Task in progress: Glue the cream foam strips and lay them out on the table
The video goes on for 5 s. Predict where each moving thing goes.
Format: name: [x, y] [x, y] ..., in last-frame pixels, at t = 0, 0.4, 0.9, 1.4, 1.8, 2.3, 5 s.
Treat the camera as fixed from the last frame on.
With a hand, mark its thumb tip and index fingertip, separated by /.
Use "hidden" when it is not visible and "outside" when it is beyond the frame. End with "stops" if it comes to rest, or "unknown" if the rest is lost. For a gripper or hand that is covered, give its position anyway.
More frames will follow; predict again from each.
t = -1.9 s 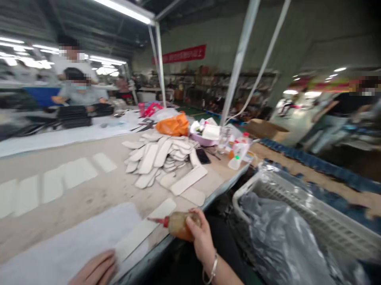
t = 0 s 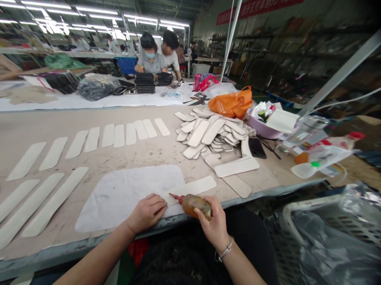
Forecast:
amber glue bottle with red nozzle: [195, 206] [195, 213] [234, 203] [206, 207] [235, 196] [240, 202] [261, 209]
left hand: [165, 207]/[169, 207] [165, 207]/[168, 208] [166, 207]/[170, 206] [167, 206]/[170, 205] [167, 205]/[170, 204] [168, 205]/[170, 204] [174, 179]/[172, 176]
right hand: [199, 209]/[203, 200] [198, 215]/[202, 206] [237, 205]/[242, 200] [210, 210]/[213, 202] [239, 198]/[244, 194] [242, 202]/[248, 198] [276, 212]/[273, 207]

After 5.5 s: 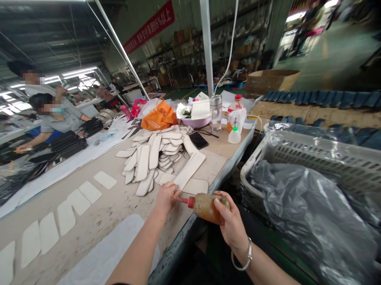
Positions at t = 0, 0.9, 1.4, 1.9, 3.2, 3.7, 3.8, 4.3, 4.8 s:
amber glue bottle with red nozzle: [208, 207] [209, 205] [204, 210] [178, 237] [165, 234] [162, 240] [151, 262] [150, 276] [181, 221]
long cream foam strip: [189, 170] [190, 170] [166, 195] [148, 243] stops
left hand: [179, 190]/[179, 189] [178, 185]/[178, 189] [137, 239]/[138, 233] outside/[124, 284] outside outside outside outside outside
right hand: [217, 201]/[218, 196] [220, 199]/[220, 195] [213, 206]/[214, 198] [182, 229]/[186, 215] [167, 235]/[169, 225] [165, 242]/[167, 230] [156, 260]/[155, 247] [155, 274]/[153, 261] [183, 222]/[185, 212]

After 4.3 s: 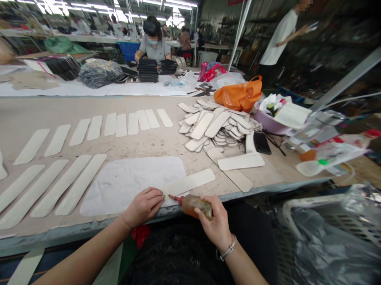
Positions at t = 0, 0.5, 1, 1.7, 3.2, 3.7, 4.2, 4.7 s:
amber glue bottle with red nozzle: [195, 207] [232, 193] [207, 197] [233, 189] hidden hidden hidden [251, 198]
long cream foam strip: [187, 183] [185, 183] [185, 183] [186, 182] [125, 143] [113, 143] stops
left hand: [161, 201]/[166, 200] [162, 201]/[167, 199] [163, 199]/[166, 198] [162, 198]/[166, 196] [94, 148]/[95, 153] [83, 147]/[83, 151] [103, 137]/[103, 138] [221, 167]/[220, 164]
right hand: [199, 209]/[202, 201] [234, 196]/[241, 191] [212, 199]/[215, 193] [235, 190]/[243, 187] unknown

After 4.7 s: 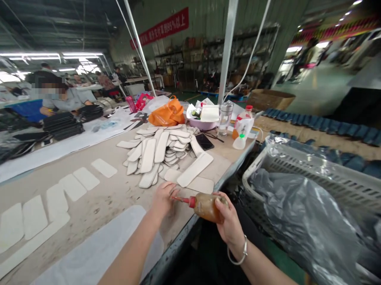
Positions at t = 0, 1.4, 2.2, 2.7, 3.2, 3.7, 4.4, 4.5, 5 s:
amber glue bottle with red nozzle: [208, 207] [211, 215] [161, 263] [162, 254] [190, 211] [159, 263] [197, 214] [195, 215] [182, 229]
long cream foam strip: [195, 169] [165, 226] [156, 232] stops
left hand: [177, 190]/[177, 186] [143, 261]/[144, 261] outside/[135, 281] outside/[135, 282] outside/[135, 280] outside/[135, 282] outside/[135, 280] outside/[136, 280] outside/[135, 278]
right hand: [218, 201]/[217, 195] [220, 209]/[219, 202] [166, 265]/[164, 248] [167, 256]/[166, 243] [192, 213]/[195, 204] [164, 265]/[164, 250] [198, 214]/[201, 206] [196, 216]/[199, 207] [185, 231]/[186, 220]

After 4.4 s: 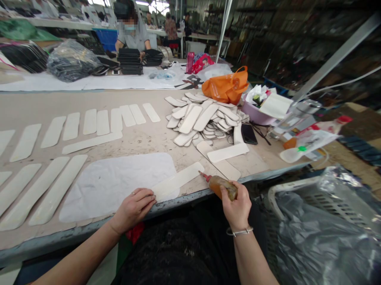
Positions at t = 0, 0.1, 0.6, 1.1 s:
amber glue bottle with red nozzle: [221, 188] [220, 187] [204, 190] [216, 180]
right hand: [222, 188]/[229, 184] [221, 188]/[228, 183] [206, 192]/[211, 185] [219, 180]/[226, 176]

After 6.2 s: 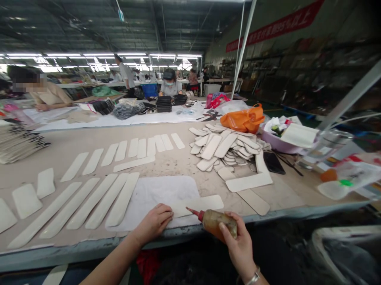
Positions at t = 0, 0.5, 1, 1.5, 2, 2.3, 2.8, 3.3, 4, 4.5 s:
amber glue bottle with red nozzle: [218, 224] [198, 218] [199, 215] [237, 211] [196, 217] [195, 223] [228, 222] [223, 218] [239, 214] [246, 215]
right hand: [222, 223]/[227, 214] [201, 220]/[204, 211] [201, 219]/[204, 210] [239, 213]/[244, 208] [200, 219]/[203, 211] [198, 225]/[200, 215] [232, 223]/[235, 216] [226, 221]/[230, 213] [242, 215]/[249, 210] [248, 214]/[255, 211]

